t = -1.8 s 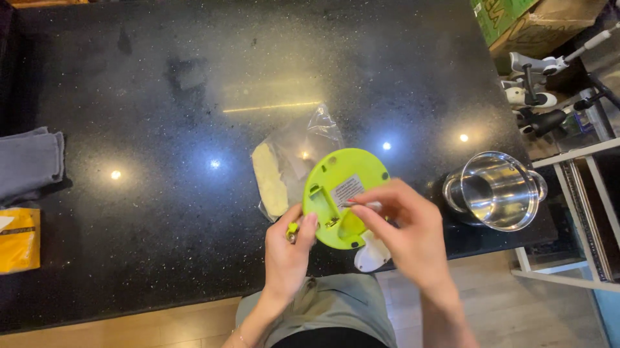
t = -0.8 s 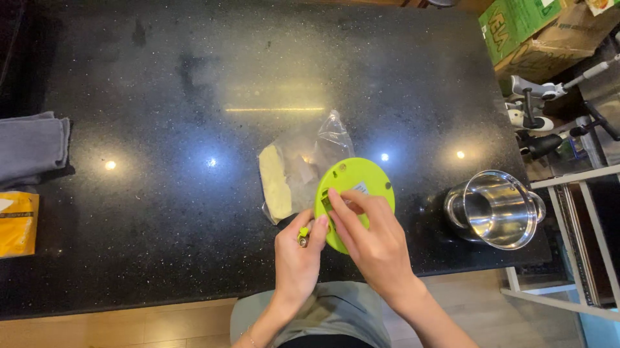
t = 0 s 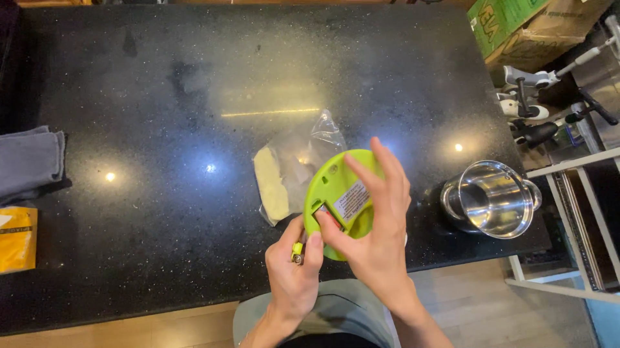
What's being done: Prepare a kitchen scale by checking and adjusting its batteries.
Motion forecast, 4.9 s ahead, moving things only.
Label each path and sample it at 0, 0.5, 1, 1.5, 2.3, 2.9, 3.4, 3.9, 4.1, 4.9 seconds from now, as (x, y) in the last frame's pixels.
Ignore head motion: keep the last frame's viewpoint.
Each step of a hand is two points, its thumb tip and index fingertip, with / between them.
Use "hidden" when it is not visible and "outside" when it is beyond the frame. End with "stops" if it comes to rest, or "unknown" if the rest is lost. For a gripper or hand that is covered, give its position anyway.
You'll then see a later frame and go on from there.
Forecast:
red battery: (327, 215) (316, 205) (335, 226) (329, 212) (343, 196) (330, 201) (325, 202) (321, 204) (328, 209) (330, 206)
red battery: (296, 259) (287, 249) (293, 257) (292, 251) (298, 239) (303, 242) (295, 247) (294, 251) (298, 256) (297, 251)
green battery cover: (297, 248) (288, 239) (296, 248) (293, 240) (300, 229) (303, 233) (297, 236) (295, 240) (299, 246) (297, 240)
left hand: (317, 233)/(316, 217) (305, 225)/(313, 224) (322, 236)/(319, 224) (313, 226)/(319, 216) (321, 217)/(320, 206) (324, 219)/(325, 212) (317, 220)/(318, 207) (316, 224)/(314, 212) stops
right hand: (321, 216)/(354, 156) (316, 206)/(346, 161) (332, 218)/(361, 147) (324, 214)/(346, 158) (340, 208)/(351, 194) (333, 213)/(341, 201) (328, 219)/(331, 199) (327, 232)/(324, 201) (327, 215)/(352, 200) (326, 212)/(336, 195)

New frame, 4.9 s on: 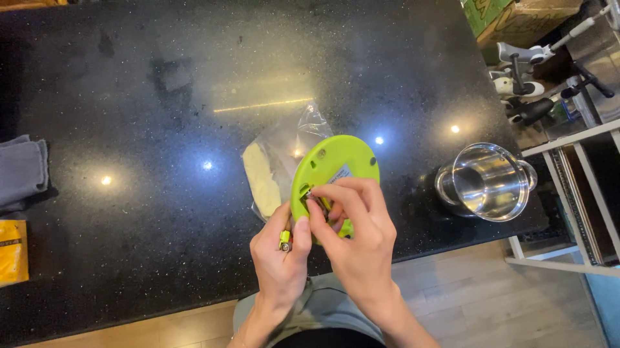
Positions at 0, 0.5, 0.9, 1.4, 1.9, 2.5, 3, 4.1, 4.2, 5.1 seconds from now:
green and white kitchen scale: (335, 189) (320, 165) (307, 155) (285, 160) (334, 203) (326, 203) (323, 206) (329, 199) (329, 199) (302, 213)
red battery: (314, 199) (295, 178) (285, 174) (263, 174) (308, 201) (303, 192) (304, 195) (311, 201) (309, 196) hidden
red battery: (285, 246) (296, 229) (303, 217) (336, 223) (318, 211) (294, 202) (297, 214) hidden hidden hidden
green battery cover: (285, 236) hidden hidden hidden hidden hidden hidden (288, 221) (288, 222) hidden
left hand: (305, 219)/(299, 200) (278, 194)/(299, 205) (271, 191)/(296, 200) (244, 186)/(265, 191) (293, 202)/(304, 196) (286, 199)/(295, 202) (286, 200)/(295, 203) (297, 206)/(297, 196) (296, 208)/(296, 196) (263, 204)/(271, 208)
right hand: (311, 206)/(319, 188) (334, 267)/(329, 263) (298, 229)/(304, 214) (340, 232)/(339, 217) (324, 222)/(324, 206) (300, 237)/(294, 205) (306, 234)/(300, 208) (348, 195)/(341, 198) (318, 201)/(337, 190) (365, 198)/(372, 201)

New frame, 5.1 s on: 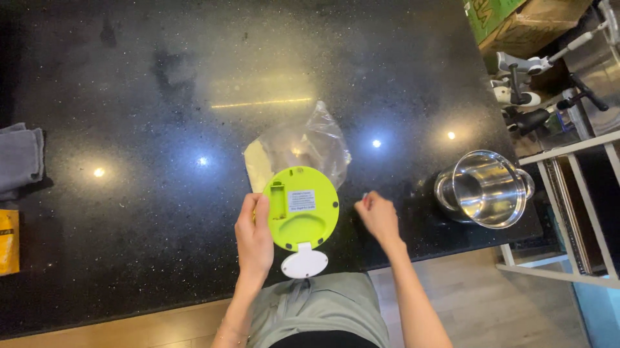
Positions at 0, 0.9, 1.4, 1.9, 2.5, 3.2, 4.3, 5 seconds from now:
green and white kitchen scale: (300, 209) (328, 226) (322, 223) (322, 226) (305, 221) (285, 210) (305, 203) (307, 203)
red battery: hidden hidden hidden hidden hidden (350, 194) (285, 196) (285, 206)
red battery: hidden (307, 212) (297, 222) (293, 219) (273, 213) (252, 210) hidden (276, 198)
green battery cover: hidden hidden (272, 233) hidden hidden hidden (266, 220) (259, 221)
left hand: (262, 199)/(269, 203) (288, 215)/(296, 217) (283, 221)/(288, 214) (281, 217)/(291, 216) (279, 221)/(278, 207) (246, 209)/(257, 205) (281, 204)/(282, 192) (272, 202)/(280, 195)
right hand: (363, 197)/(370, 200) (318, 230)/(320, 219) (305, 252)/(302, 236) (301, 248)/(297, 229) (321, 239)/(315, 221) (351, 195)/(353, 187) (291, 204)/(292, 192) (301, 220)/(288, 193)

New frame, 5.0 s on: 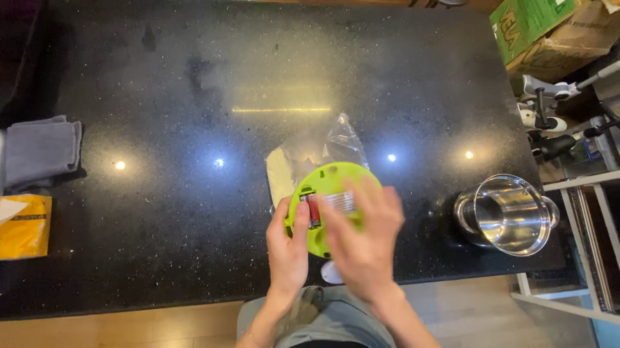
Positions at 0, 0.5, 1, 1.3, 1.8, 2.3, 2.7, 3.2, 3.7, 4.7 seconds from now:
green and white kitchen scale: (335, 208) (343, 228) (357, 228) (358, 228) (317, 164) (298, 183) (369, 220) (358, 217) (355, 223) (515, 241)
red battery: (314, 210) (318, 225) (323, 225) (323, 229) (289, 173) (275, 190) (336, 212) (332, 200) hidden hidden
red battery: (305, 201) (311, 234) (317, 235) (317, 234) (293, 214) (271, 197) (330, 214) hidden hidden hidden
green battery cover: (288, 222) (287, 220) (293, 221) (293, 219) (346, 207) (397, 196) (395, 208) (339, 205) (334, 208) hidden
left hand: (302, 204)/(309, 198) (316, 205)/(316, 203) (322, 211)/(320, 209) (321, 212)/(324, 211) (278, 161)/(304, 150) (260, 178)/(269, 171) (324, 197)/(339, 193) (315, 190)/(342, 186) (326, 195)/(340, 192) (441, 245)/(437, 193)
right hand: (331, 224)/(323, 196) (352, 206)/(353, 186) (362, 202)/(366, 184) (357, 193)/(361, 157) (300, 212)/(307, 201) (396, 197)/(398, 171) (410, 198)/(408, 181) (349, 196)/(347, 186) (339, 206)/(338, 191) (439, 195)/(437, 181)

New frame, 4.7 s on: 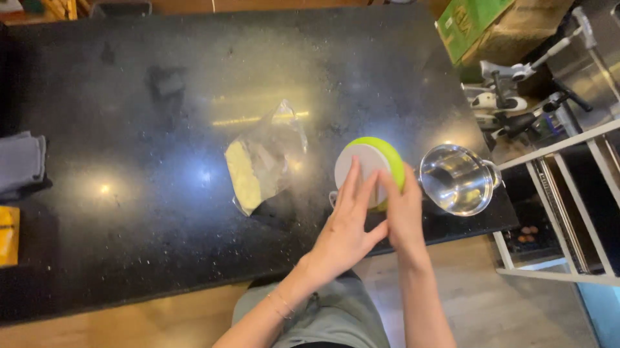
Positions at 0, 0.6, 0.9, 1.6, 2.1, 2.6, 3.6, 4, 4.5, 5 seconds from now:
green and white kitchen scale: (369, 174) (360, 189) (394, 210) (394, 210) (394, 210) (394, 210) (394, 210) (394, 210) (394, 163) (577, 117)
stainless steel pot: (456, 180) (456, 180) (456, 180) (376, 177) (419, 169) (419, 169) (419, 169) (409, 166) (446, 173) (506, 154)
left hand: (380, 214)/(363, 165) (346, 242)/(337, 226) (350, 244)/(353, 227) (351, 244)/(350, 223) (353, 241)/(352, 222) (296, 191)/(275, 159) (307, 211)/(301, 199) (338, 214)/(331, 204) (354, 188)/(325, 161) (407, 183)/(391, 155)
right hand: (384, 172)/(384, 162) (356, 181)/(360, 171) (463, 207)/(505, 202) (367, 191)/(376, 176) (427, 203)/(423, 194) (444, 243)/(432, 235) (388, 217)/(389, 212) (405, 203)/(405, 194) (443, 205)/(449, 193) (464, 172)/(446, 159)

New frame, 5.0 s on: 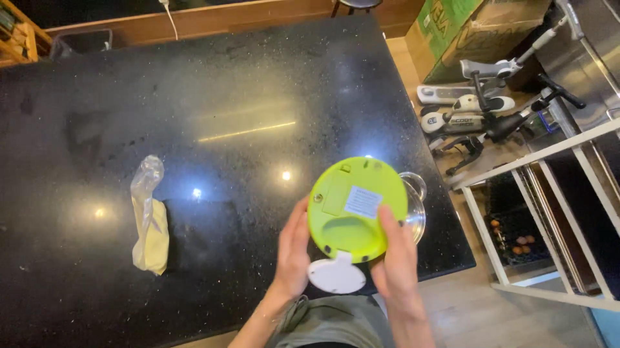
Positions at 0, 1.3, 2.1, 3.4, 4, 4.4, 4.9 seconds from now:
green and white kitchen scale: (357, 210) (350, 197) (345, 193) (377, 185) (299, 201) (274, 217) (277, 218)
green battery cover: (335, 193) (260, 207) hidden (318, 258) (280, 262) (257, 261) (272, 265)
left hand: (317, 228)/(302, 194) (247, 177)/(254, 171) (315, 188)/(314, 179) (317, 232)/(341, 250) (290, 250)/(298, 251) (273, 246)/(276, 251) (265, 246)/(280, 254)
right hand: (386, 209)/(371, 192) (376, 192)/(367, 181) (372, 192)/(368, 174) (351, 170)/(329, 154) (290, 196)/(265, 193) (301, 228)/(288, 230) (299, 246)/(298, 236)

